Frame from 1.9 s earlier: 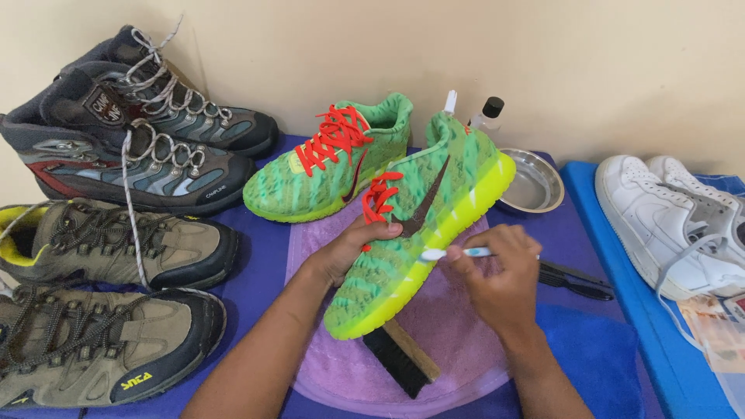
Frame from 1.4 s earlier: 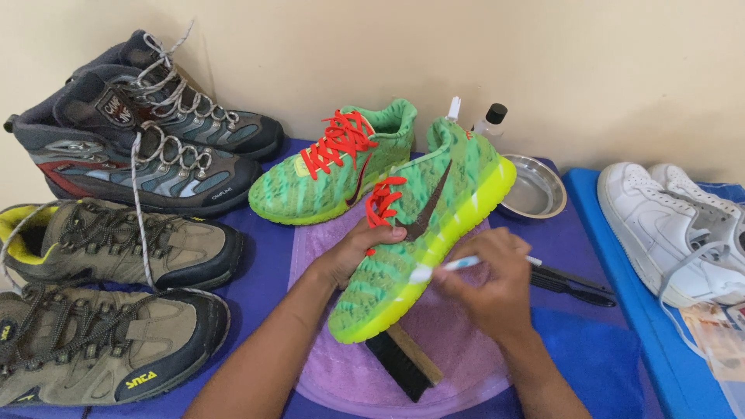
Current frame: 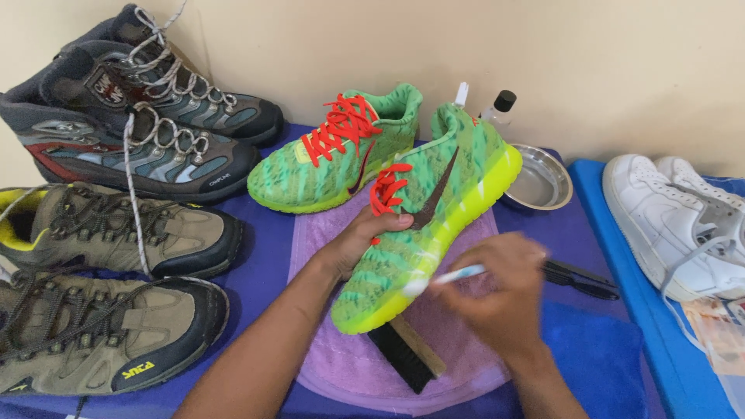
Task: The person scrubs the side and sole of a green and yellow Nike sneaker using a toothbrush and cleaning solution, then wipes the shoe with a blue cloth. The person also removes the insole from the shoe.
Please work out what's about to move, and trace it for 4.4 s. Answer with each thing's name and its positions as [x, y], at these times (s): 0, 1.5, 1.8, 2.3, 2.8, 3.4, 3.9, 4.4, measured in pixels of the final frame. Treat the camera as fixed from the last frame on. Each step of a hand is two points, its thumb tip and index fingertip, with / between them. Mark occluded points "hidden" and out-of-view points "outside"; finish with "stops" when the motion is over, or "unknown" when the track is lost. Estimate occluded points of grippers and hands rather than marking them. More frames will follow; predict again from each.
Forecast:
green and yellow Nike sneaker: [426, 218] [422, 215] [428, 216] [432, 213] [433, 211] [441, 225] [443, 236] [432, 230]
white and blue toothbrush: [471, 271] [444, 308] [438, 309] [486, 292] [457, 311] [469, 289] [489, 277] [510, 271]
left hand: [409, 222]/[417, 212] [408, 209]/[418, 209] [411, 205]/[427, 222] [422, 217]/[425, 177] [425, 224]/[426, 178] [420, 244]/[433, 195] [416, 249]/[432, 200] [408, 233]/[428, 196]
right hand: [423, 282]/[452, 276] [394, 328]/[436, 304] [385, 331]/[427, 305] [446, 287]/[479, 289] [403, 318]/[444, 309] [426, 298]/[453, 288] [448, 277]/[473, 274] [469, 260]/[497, 268]

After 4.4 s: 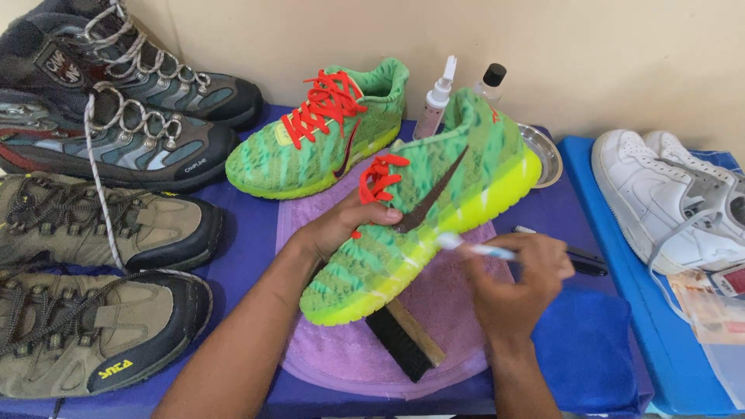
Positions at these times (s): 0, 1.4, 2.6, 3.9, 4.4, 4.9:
green and yellow Nike sneaker: [420, 213] [397, 211] [391, 210] [379, 224] [384, 232] [380, 230]
white and blue toothbrush: [501, 253] [479, 223] [503, 212] [515, 211] [495, 221] [504, 222]
left hand: [396, 217]/[415, 178] [392, 200]/[398, 165] [385, 197]/[386, 173] [381, 209]/[389, 193] [394, 213]/[398, 225] [388, 215]/[400, 214]
right hand: [458, 242]/[487, 250] [439, 221]/[472, 219] [468, 204]/[494, 211] [478, 206]/[521, 210] [457, 226]/[496, 221] [464, 228]/[500, 220]

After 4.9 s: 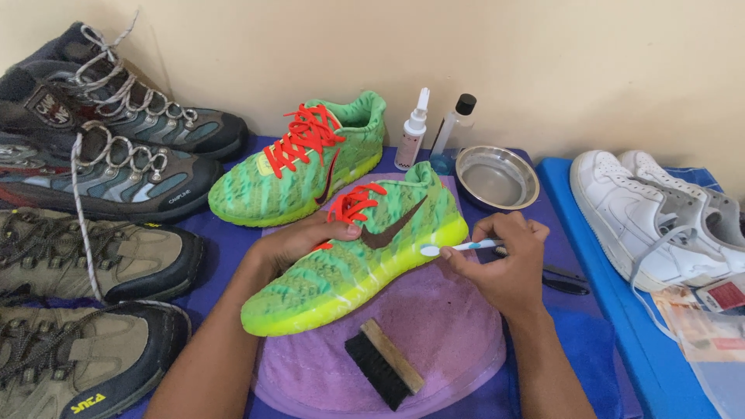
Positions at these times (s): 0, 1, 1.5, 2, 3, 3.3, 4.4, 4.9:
green and yellow Nike sneaker: [359, 255] [359, 255] [360, 255] [360, 258] [361, 256] [361, 253] [383, 222] [413, 216]
white and blue toothbrush: [480, 244] [498, 237] [488, 246] [487, 245] [478, 243] [474, 243] [466, 240] [476, 245]
left hand: [364, 241]/[379, 239] [359, 237]/[370, 248] [368, 239]/[368, 253] [370, 241]/[368, 254] [374, 234]/[359, 257] [359, 230]/[328, 248] [358, 248]/[371, 204] [371, 241]/[386, 222]
right hand: [442, 251]/[476, 243] [468, 231]/[497, 234] [459, 247]/[481, 241] [455, 244]/[477, 242] [440, 248]/[475, 242] [435, 242]/[468, 241] [431, 239]/[467, 237] [444, 244]/[473, 243]

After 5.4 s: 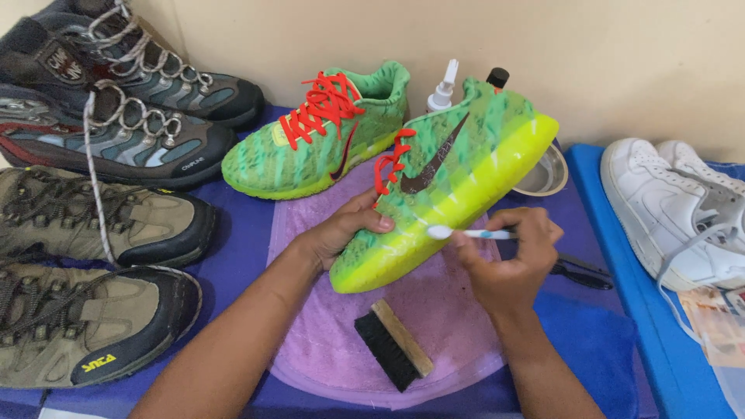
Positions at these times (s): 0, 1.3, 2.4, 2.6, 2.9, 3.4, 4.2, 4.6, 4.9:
green and yellow Nike sneaker: [441, 190] [440, 191] [436, 189] [425, 178] [422, 182] [413, 205] [413, 175] [415, 175] [418, 183]
white and blue toothbrush: [491, 234] [460, 256] [488, 242] [458, 255] [517, 236] [522, 234] [455, 261] [433, 257] [433, 257]
left hand: [389, 225]/[408, 192] [392, 225]/[407, 188] [375, 215]/[403, 197] [356, 196]/[388, 188] [353, 189]/[385, 187] [351, 192]/[379, 197] [346, 188]/[375, 183] [362, 213]/[376, 155] [369, 217]/[395, 183]
right hand: [449, 236]/[493, 231] [419, 251]/[461, 245] [456, 229]/[494, 230] [431, 254]/[473, 244] [496, 229]/[532, 228] [501, 220]/[535, 226] [440, 256]/[455, 254] [565, 288]/[572, 275] [565, 338]/[581, 302]

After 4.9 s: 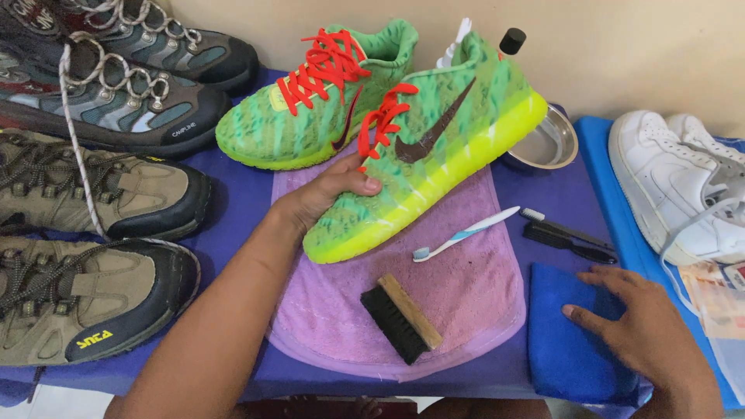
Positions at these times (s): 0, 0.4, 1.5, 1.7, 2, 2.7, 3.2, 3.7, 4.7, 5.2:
green and yellow Nike sneaker: [426, 154] [427, 162] [432, 166] [434, 168] [440, 173] [436, 167] [440, 170] stops
blue cloth: [584, 334] [593, 345] [421, 244] [404, 256] [401, 265] [436, 225] [424, 245] [436, 240] [431, 251] [463, 250]
left hand: [375, 189]/[400, 154] [380, 197]/[407, 163] [397, 205]/[415, 174] [399, 205]/[416, 178] [406, 212]/[423, 179] [391, 202]/[415, 186] [393, 203]/[403, 196] [394, 204]/[390, 200] [398, 202]/[380, 201] [399, 207]/[391, 203]
right hand: [567, 312]/[584, 277] [602, 330]/[599, 303] [416, 256]/[403, 238] [388, 285]/[383, 261] [399, 298]/[377, 284] [447, 228]/[437, 200] [430, 241]/[415, 224] [436, 239]/[432, 222] [418, 248]/[422, 234] [441, 242]/[450, 232]

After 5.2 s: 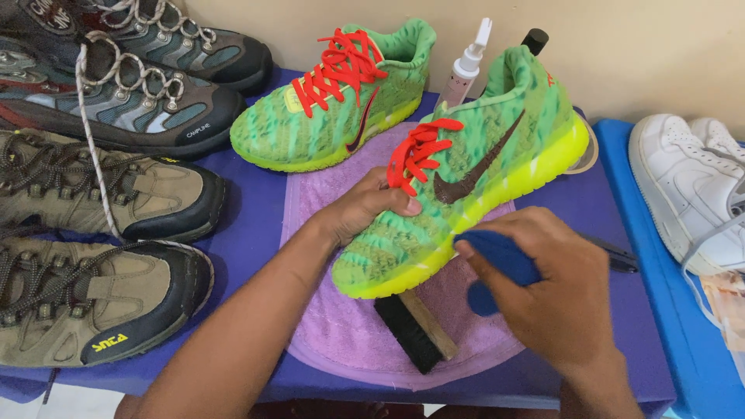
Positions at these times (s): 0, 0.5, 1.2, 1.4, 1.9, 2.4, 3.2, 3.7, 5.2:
green and yellow Nike sneaker: [460, 176] [457, 173] [447, 169] [441, 167] [443, 167] [445, 165] [453, 175] [439, 171] [424, 179]
blue cloth: [498, 265] [440, 284] [445, 279] [431, 284] [449, 276] [462, 280] [556, 226] [509, 173] [589, 346]
left hand: [415, 209]/[406, 204] [416, 204]/[394, 200] [410, 188]/[413, 190] [407, 184]/[414, 186] [406, 184]/[414, 188] [400, 186]/[419, 180] [402, 182]/[427, 187] [404, 174]/[430, 176] [373, 167]/[395, 156]
right hand: [461, 248]/[469, 237] [413, 268]/[417, 256] [422, 269]/[423, 249] [401, 284]/[403, 264] [410, 301]/[385, 285] [447, 280]/[441, 261] [617, 182]/[621, 172] [462, 205]/[451, 181] [580, 242]/[607, 209]

